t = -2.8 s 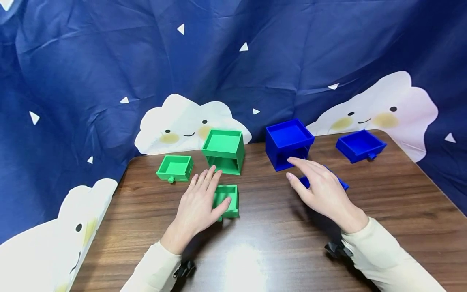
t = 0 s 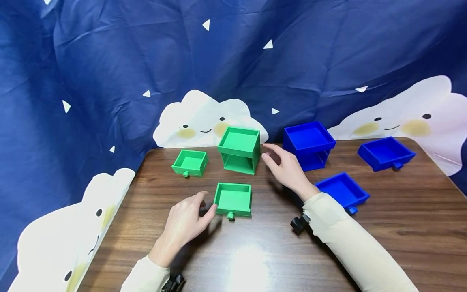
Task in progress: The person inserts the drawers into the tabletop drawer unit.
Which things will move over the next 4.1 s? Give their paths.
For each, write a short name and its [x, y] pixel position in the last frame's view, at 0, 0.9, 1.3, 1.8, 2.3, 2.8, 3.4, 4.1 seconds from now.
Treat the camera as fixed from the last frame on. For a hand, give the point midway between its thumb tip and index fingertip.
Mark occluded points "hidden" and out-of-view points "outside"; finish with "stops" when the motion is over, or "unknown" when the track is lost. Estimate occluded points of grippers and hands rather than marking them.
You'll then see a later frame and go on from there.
left hand: [216, 201] [225, 215] [230, 218] [235, 221] [237, 221] [239, 220] [237, 216] [234, 207]
right hand: [268, 150] [259, 138] stops

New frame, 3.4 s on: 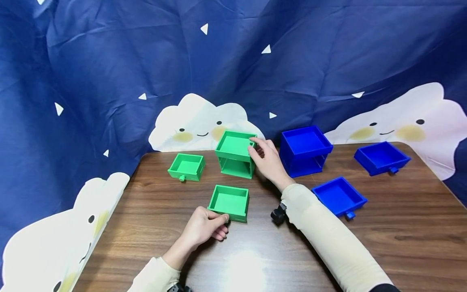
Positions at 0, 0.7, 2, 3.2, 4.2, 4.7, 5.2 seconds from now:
small green drawer with knob: [229, 203] [227, 196] [231, 181] [232, 178] [233, 174] [234, 173] [235, 171]
left hand: [235, 221] [232, 212] [235, 196] [235, 192] [238, 187] [238, 185] [240, 181]

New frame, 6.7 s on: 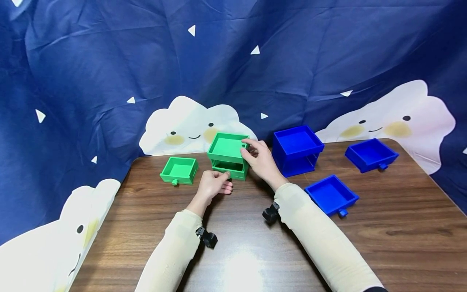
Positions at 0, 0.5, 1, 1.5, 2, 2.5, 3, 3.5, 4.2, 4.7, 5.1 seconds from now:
left hand: [236, 176] [235, 178] [231, 179] [224, 182] [217, 183] [208, 184] [199, 186] [194, 188] [187, 184] [182, 182] [180, 181]

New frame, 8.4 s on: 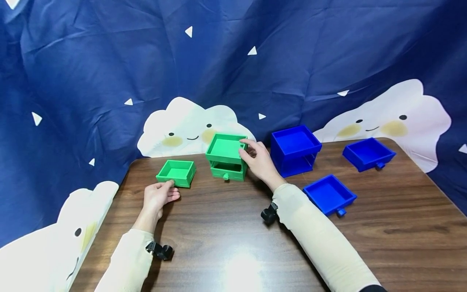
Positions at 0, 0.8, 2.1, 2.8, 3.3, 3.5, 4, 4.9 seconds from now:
small green drawer with knob: [177, 173] [180, 175] [193, 176] [202, 178] [208, 178] [210, 178] [214, 178] [220, 177]
left hand: [181, 183] [183, 185] [196, 189] [205, 191] [211, 191] [213, 191] [218, 192] [224, 190]

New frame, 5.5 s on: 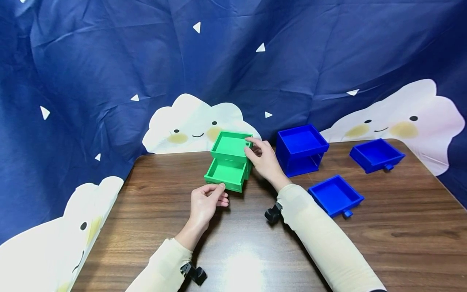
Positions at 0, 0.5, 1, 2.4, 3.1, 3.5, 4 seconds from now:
small green drawer with knob: [225, 174] [225, 173] [226, 170] [228, 167] stops
left hand: [231, 187] [231, 185] [233, 182] [235, 177] stops

